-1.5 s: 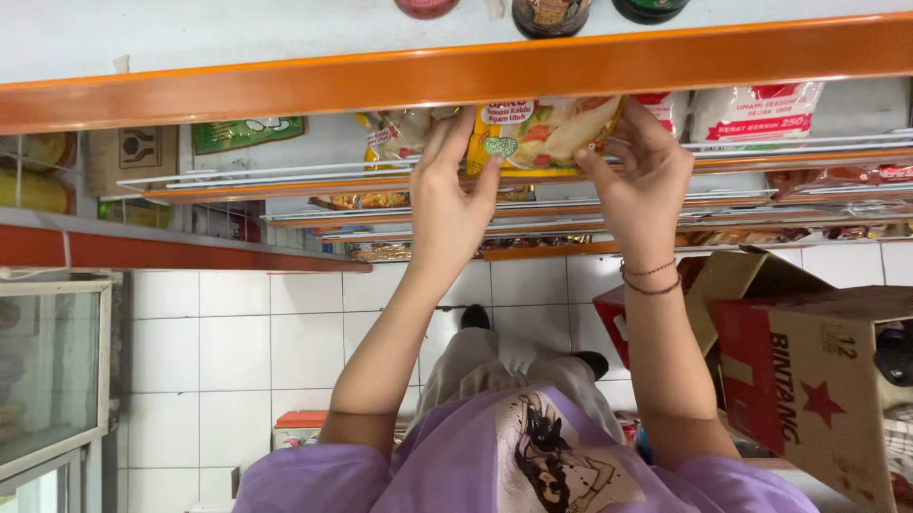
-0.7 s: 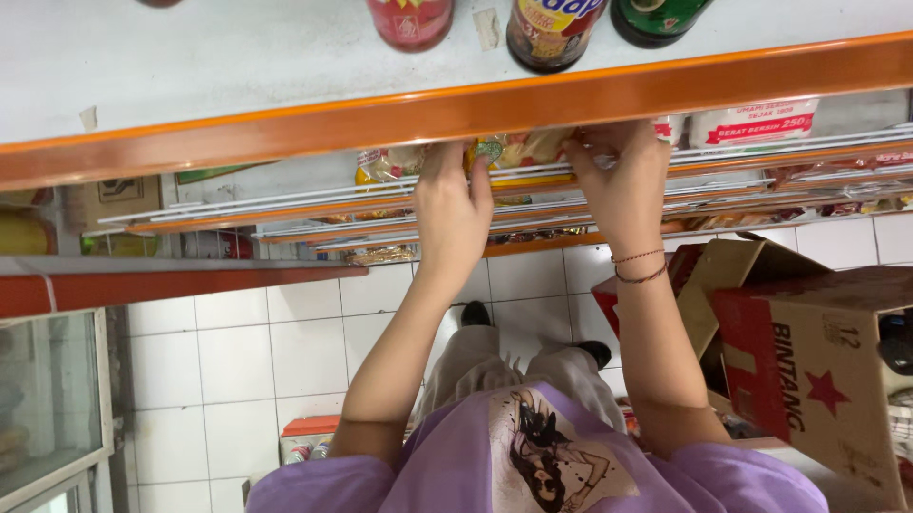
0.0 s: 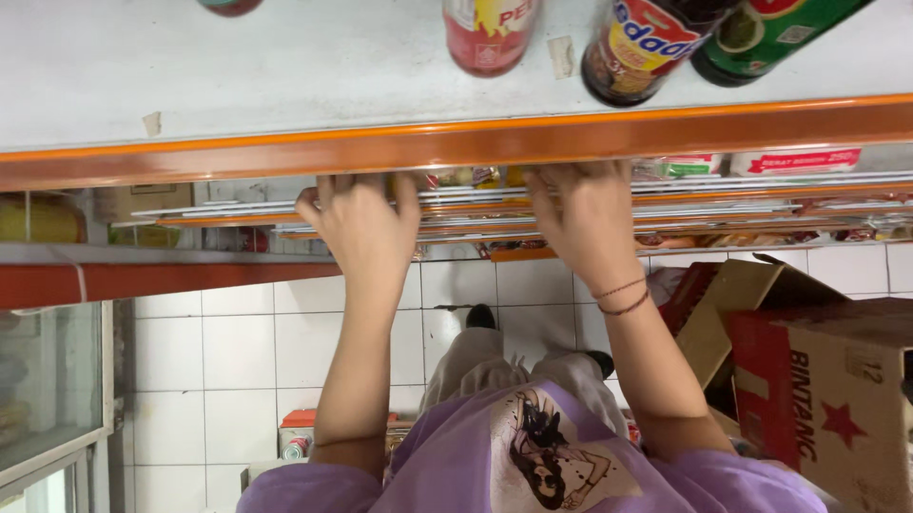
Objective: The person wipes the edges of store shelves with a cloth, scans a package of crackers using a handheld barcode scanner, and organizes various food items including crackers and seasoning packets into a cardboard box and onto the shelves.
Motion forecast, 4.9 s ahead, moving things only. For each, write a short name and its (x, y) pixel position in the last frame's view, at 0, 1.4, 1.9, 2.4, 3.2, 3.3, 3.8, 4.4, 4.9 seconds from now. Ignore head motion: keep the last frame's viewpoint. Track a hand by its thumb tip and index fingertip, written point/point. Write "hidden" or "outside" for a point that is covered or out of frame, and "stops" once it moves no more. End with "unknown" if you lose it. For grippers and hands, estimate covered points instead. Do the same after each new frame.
yellow seasoning packet: (478, 177) (573, 173) stops
yellow Masako seasoning packet: hidden hidden hidden hidden outside outside (901, 352) outside outside
left hand: (399, 172)/(382, 168) (387, 151)/(369, 134) (387, 150)/(382, 141) (433, 189)/(406, 171) (773, 342)/(796, 331) (841, 373)/(872, 370) (875, 355)/(879, 350) outside outside
right hand: (535, 180)/(537, 164) (472, 130)/(487, 107) (492, 143)/(496, 124) (505, 186)/(494, 156) (805, 333)/(818, 325) (877, 373)/(893, 367) outside outside outside

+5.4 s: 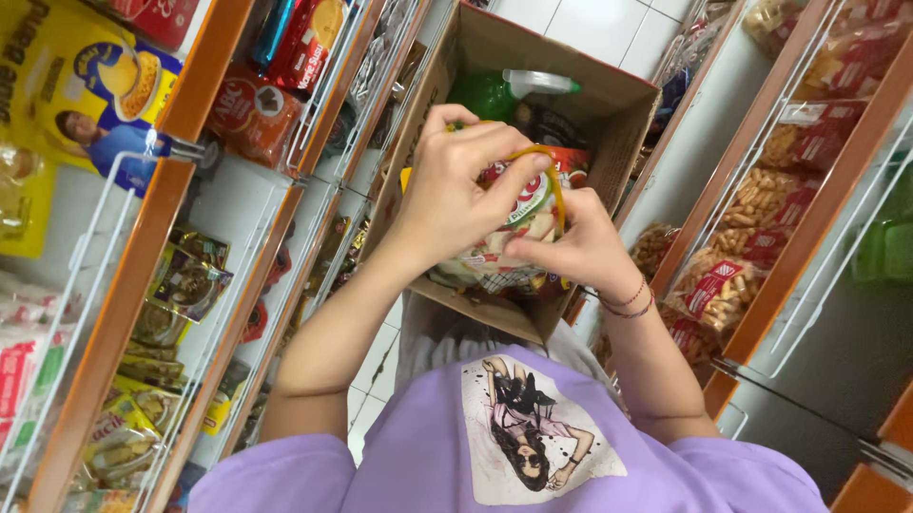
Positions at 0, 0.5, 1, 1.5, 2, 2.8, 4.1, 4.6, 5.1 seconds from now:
yellow Masako seasoning packet: (511, 211) (431, 238) (249, 312) outside outside outside hidden hidden hidden
yellow Masako seasoning packet: hidden hidden (474, 200) (474, 200) (474, 200) (474, 200) (474, 200) (459, 209) (524, 243)
left hand: (541, 160)/(526, 164) (370, 178)/(361, 155) (242, 388)/(226, 353) outside outside outside (477, 187)/(497, 164) (466, 166)/(467, 157) (523, 190)/(515, 143)
right hand: (509, 244)/(510, 216) (448, 317)/(439, 269) (309, 355)/(287, 324) (51, 463)/(32, 421) outside outside (544, 271)/(543, 270) (530, 246)/(537, 222) (530, 243)/(529, 216)

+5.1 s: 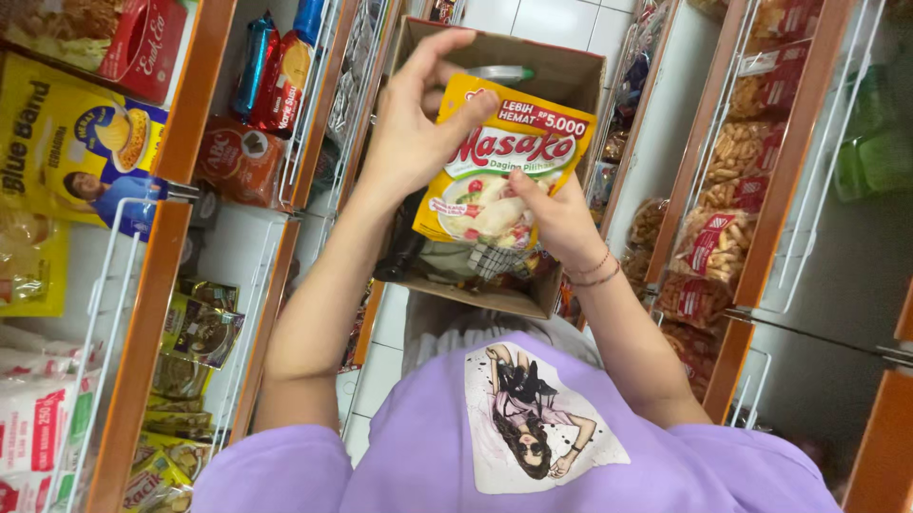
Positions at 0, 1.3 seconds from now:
yellow Masako seasoning packet: (499, 164) (409, 211)
left hand: (491, 111)/(475, 63) (391, 289)/(389, 259)
right hand: (513, 176)/(510, 150) (442, 271)/(433, 232)

